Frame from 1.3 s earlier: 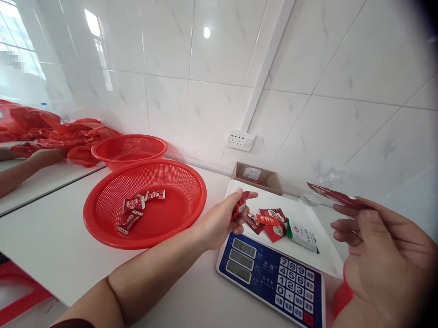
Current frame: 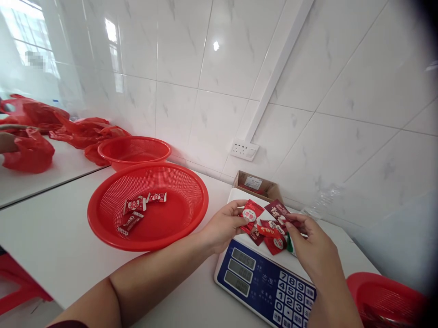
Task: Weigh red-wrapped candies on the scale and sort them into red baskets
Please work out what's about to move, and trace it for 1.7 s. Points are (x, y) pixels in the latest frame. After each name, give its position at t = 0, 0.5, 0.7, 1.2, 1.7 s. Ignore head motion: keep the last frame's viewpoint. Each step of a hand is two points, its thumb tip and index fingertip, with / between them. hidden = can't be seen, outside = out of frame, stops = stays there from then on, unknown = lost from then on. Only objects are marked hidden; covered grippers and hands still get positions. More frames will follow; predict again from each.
red packet with white circle: (251, 213) (254, 214) (262, 223) (270, 228) (265, 227)
left hand: (253, 221)/(252, 205) (256, 221)/(252, 209) (265, 227)/(260, 216) (268, 221)/(262, 222) (268, 219)/(257, 224)
right hand: (286, 221)/(284, 216) (291, 218)/(289, 215) (295, 218)/(289, 221) (275, 220)/(280, 242) (272, 220)/(278, 242)

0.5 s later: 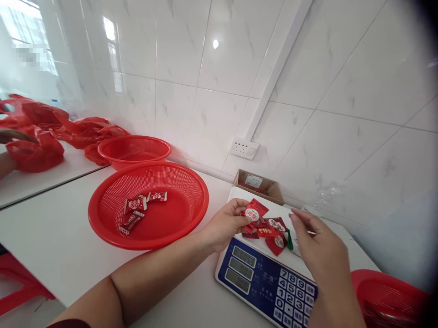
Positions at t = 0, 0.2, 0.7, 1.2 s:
red packet with white circle: (254, 212) (263, 221) (270, 226) (265, 225)
left hand: (256, 220)/(252, 207) (265, 225)/(261, 214) (269, 219)/(262, 220) (269, 217)/(257, 223)
right hand: (291, 216)/(289, 213) (296, 216)/(289, 219) (275, 218)/(280, 240) (273, 218)/(278, 240)

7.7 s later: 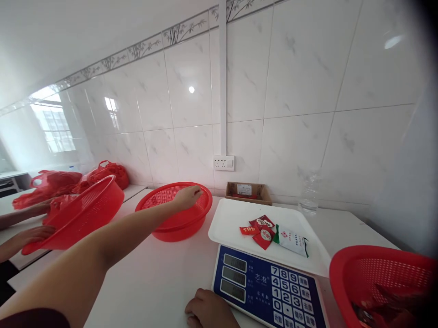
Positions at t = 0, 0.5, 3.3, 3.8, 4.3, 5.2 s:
left hand: (205, 191)/(205, 195) (247, 219)/(242, 204) (209, 210)/(224, 212) (209, 213)/(223, 217) (210, 215)/(223, 219) (220, 240)/(239, 242)
right hand: (190, 324)/(182, 316) (189, 326)/(182, 316) outside outside outside/(432, 324) (248, 235)/(252, 243)

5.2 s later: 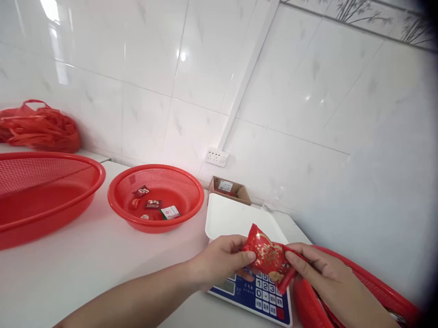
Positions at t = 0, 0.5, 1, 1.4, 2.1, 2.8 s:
red snack packet with gold pattern: (268, 257) (261, 243) (261, 245) (254, 244) stops
left hand: (264, 254)/(263, 250) (252, 234)/(247, 237) (251, 235)/(248, 237) (252, 241)/(243, 234) (253, 242)/(252, 234) (245, 231)/(244, 237)

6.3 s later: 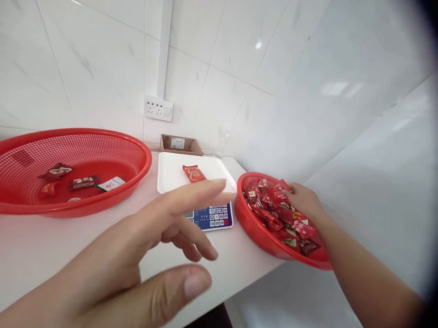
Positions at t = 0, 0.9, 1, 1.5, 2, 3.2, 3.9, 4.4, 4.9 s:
small red packet with gold square emblem: hidden (275, 190) (282, 181) (183, 176) (154, 160) (171, 171) hidden hidden hidden
red packet with bride and groom picture: hidden (276, 208) (280, 205) (183, 201) (187, 174) (195, 169) (181, 170) (177, 166) (169, 168)
right hand: (285, 190)/(284, 189) (271, 191)/(269, 190) (272, 185)/(268, 185) (173, 183)/(174, 176) (181, 163)/(179, 158) (193, 162)/(196, 147) (189, 158)/(182, 165) (181, 166)/(177, 169) (170, 179)/(176, 186)

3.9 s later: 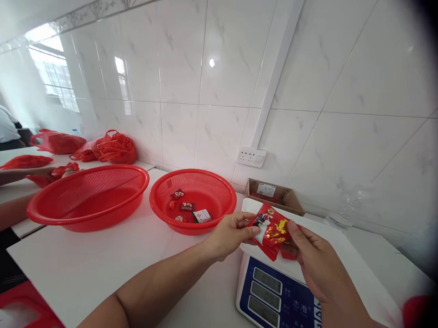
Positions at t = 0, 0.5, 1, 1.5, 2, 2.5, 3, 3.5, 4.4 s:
red packet with bride and groom picture: (271, 230) (266, 222) (257, 222) (252, 218) (254, 219) (257, 223) (263, 224) (260, 233) (261, 242)
left hand: (266, 230)/(262, 220) (260, 222)/(252, 219) (256, 217)/(255, 219) (251, 212)/(250, 216) (253, 214)/(251, 217) (254, 215)/(256, 220) (260, 223)/(252, 228) (257, 218)/(254, 222) (257, 216)/(254, 220)
right hand: (286, 220)/(273, 222) (272, 225)/(265, 225) (256, 235)/(261, 246) (254, 234)/(263, 247) (254, 234)/(259, 246) (257, 230)/(259, 239) (268, 222)/(263, 222) (263, 226)/(258, 228) (269, 223)/(263, 230)

